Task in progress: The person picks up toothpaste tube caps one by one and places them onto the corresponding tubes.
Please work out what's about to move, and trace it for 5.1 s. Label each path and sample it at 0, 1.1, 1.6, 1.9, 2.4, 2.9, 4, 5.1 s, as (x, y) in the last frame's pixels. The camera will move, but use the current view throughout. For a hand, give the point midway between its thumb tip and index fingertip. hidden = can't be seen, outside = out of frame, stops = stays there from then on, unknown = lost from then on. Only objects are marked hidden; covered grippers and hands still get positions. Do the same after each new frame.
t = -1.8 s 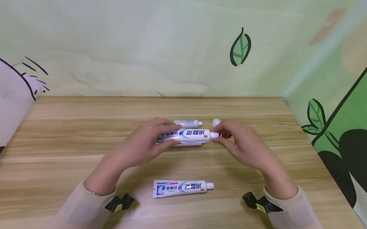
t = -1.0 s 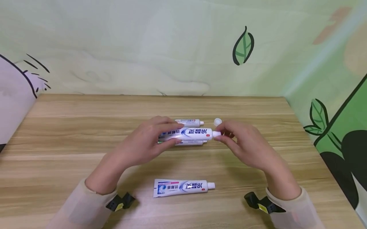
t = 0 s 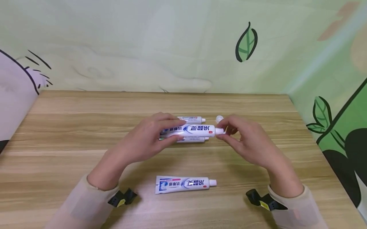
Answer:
white and blue toothpaste tube: (188, 131) (188, 132) (188, 134) (187, 136) (185, 153) (183, 160) stops
small white toothpaste cap: (220, 132) (219, 132) (218, 134) (217, 136) (212, 153) (210, 160) stops
left hand: (182, 129) (184, 131) (183, 133) (183, 135) (181, 149) (179, 157) (172, 136) (173, 137)
right hand: (213, 132) (212, 133) (211, 135) (210, 137) (207, 151) (204, 158) (212, 145) (216, 137)

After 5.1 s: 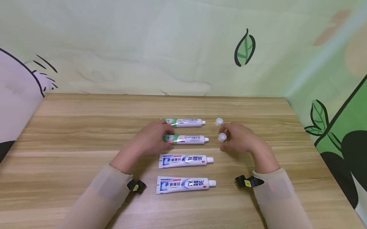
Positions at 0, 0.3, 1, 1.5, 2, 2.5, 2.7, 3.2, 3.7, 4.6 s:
white and green toothpaste tube: (182, 140) (183, 140) (184, 139) (184, 139) (184, 138) (184, 136) (186, 135) (187, 127) (185, 123) (186, 123)
wide white toothpaste cap: (222, 137) (222, 137) (223, 137) (222, 135) (222, 135) (221, 134) (221, 132) (222, 126) (223, 124) (218, 123)
left hand: (173, 138) (175, 139) (176, 138) (177, 138) (178, 137) (180, 136) (180, 134) (180, 128) stops
right hand: (216, 139) (215, 138) (215, 137) (214, 135) (213, 136) (213, 135) (213, 132) (215, 126) (215, 122) (211, 123)

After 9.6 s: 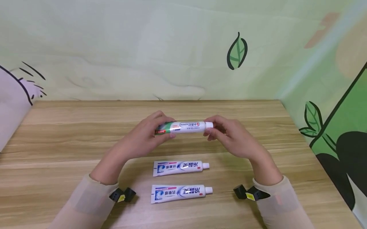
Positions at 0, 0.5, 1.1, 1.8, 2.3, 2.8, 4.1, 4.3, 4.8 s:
wide white toothpaste cap: (209, 126) (210, 127) (210, 127) (210, 127) (210, 126) (211, 127) (209, 131) (209, 132) (208, 134)
left hand: (175, 129) (175, 129) (175, 128) (176, 129) (175, 128) (175, 129) (174, 132) (172, 133) (170, 135)
right hand: (201, 128) (204, 126) (201, 127) (203, 125) (203, 127) (202, 129) (201, 133) (201, 134) (201, 136)

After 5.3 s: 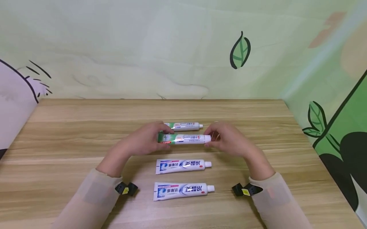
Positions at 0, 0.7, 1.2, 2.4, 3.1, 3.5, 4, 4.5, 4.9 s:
white and green toothpaste tube: (181, 139) (180, 148) stops
wide white toothpaste cap: (208, 139) (205, 148) stops
white and green toothpaste tube: (179, 127) (179, 127) (179, 127) (179, 127) (178, 126) (179, 125) (180, 122) (182, 116) (182, 115)
wide white toothpaste cap: hidden (216, 125) (216, 125) (216, 126) (213, 126) (212, 126) (212, 123) (211, 119) (210, 116)
left hand: (171, 139) (170, 148) (167, 136) (171, 127) (171, 126) (172, 125) (172, 122) (174, 117) (175, 117)
right hand: (202, 140) (200, 146) (209, 136) (208, 126) (206, 125) (206, 125) (206, 123) (204, 119) (203, 116)

